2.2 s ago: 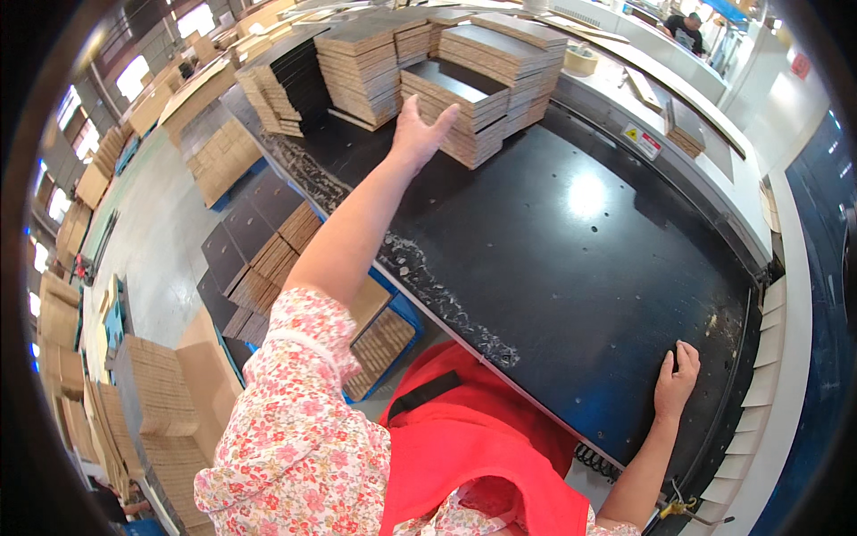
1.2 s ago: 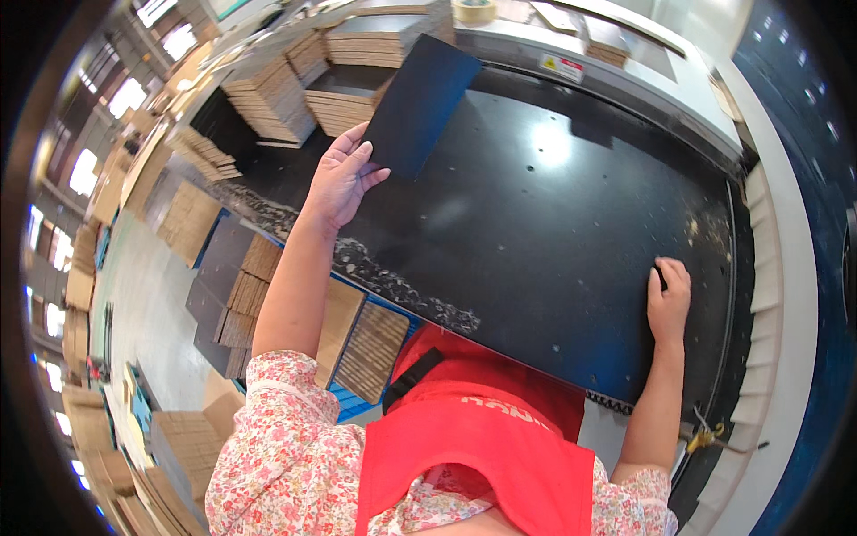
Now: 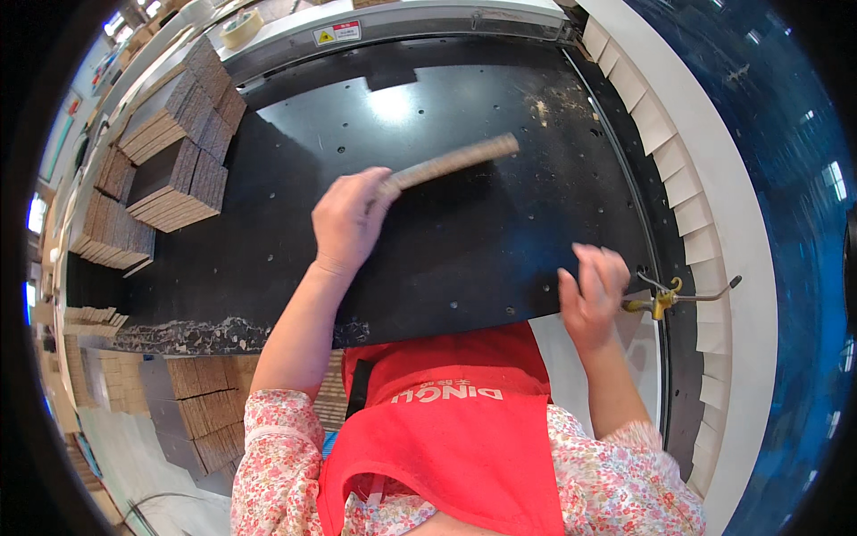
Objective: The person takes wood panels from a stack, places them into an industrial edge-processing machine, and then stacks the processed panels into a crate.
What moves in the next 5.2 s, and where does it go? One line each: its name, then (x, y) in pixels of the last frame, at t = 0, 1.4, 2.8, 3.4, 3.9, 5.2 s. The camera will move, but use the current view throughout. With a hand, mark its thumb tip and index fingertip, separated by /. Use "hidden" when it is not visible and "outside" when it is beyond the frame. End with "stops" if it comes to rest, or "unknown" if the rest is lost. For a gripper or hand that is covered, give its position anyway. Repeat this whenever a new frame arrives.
black laminated wood panel: (445, 165) (388, 138) (457, 143) (465, 152) (525, 176) (502, 140)
brass air blow gun: (664, 299) (674, 291) (573, 268) (655, 291) (666, 300) (666, 300)
left hand: (387, 192)/(382, 171) (360, 151)/(353, 147) (425, 153)/(419, 144) (429, 163)/(419, 147) (466, 197)/(486, 161) (374, 180)/(366, 160)
right hand: (560, 270)/(576, 251) (660, 301)/(666, 314) (557, 281)/(577, 278) (632, 279)/(653, 263) (570, 279)/(593, 239) (518, 164)/(516, 143)

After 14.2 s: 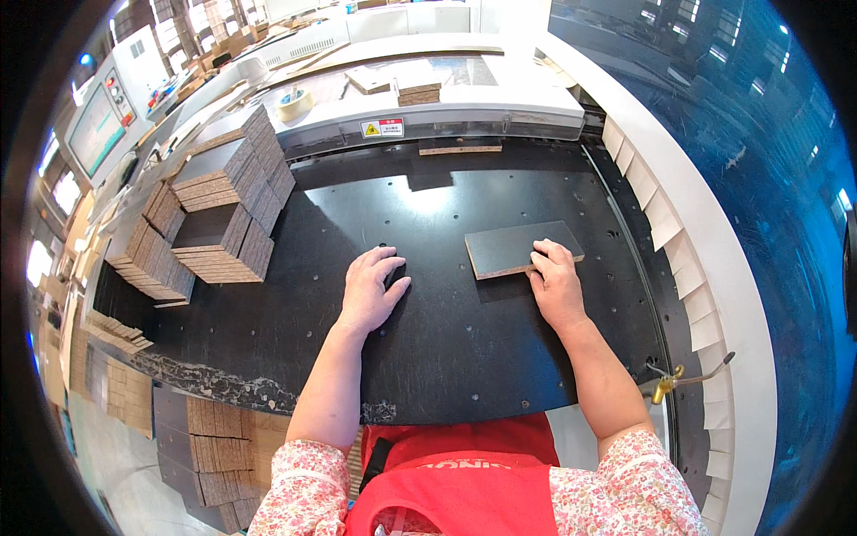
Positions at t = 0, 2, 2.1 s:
black laminated wood panel: (522, 249) (570, 155) (567, 156)
black wood panel with two drilled holes: (461, 146) (491, 130) (491, 132)
left hand: (405, 282)/(400, 261) (388, 270)/(383, 237) (387, 270)/(382, 237)
right hand: (534, 271)/(533, 258) (566, 161)/(575, 163) (564, 162)/(573, 164)

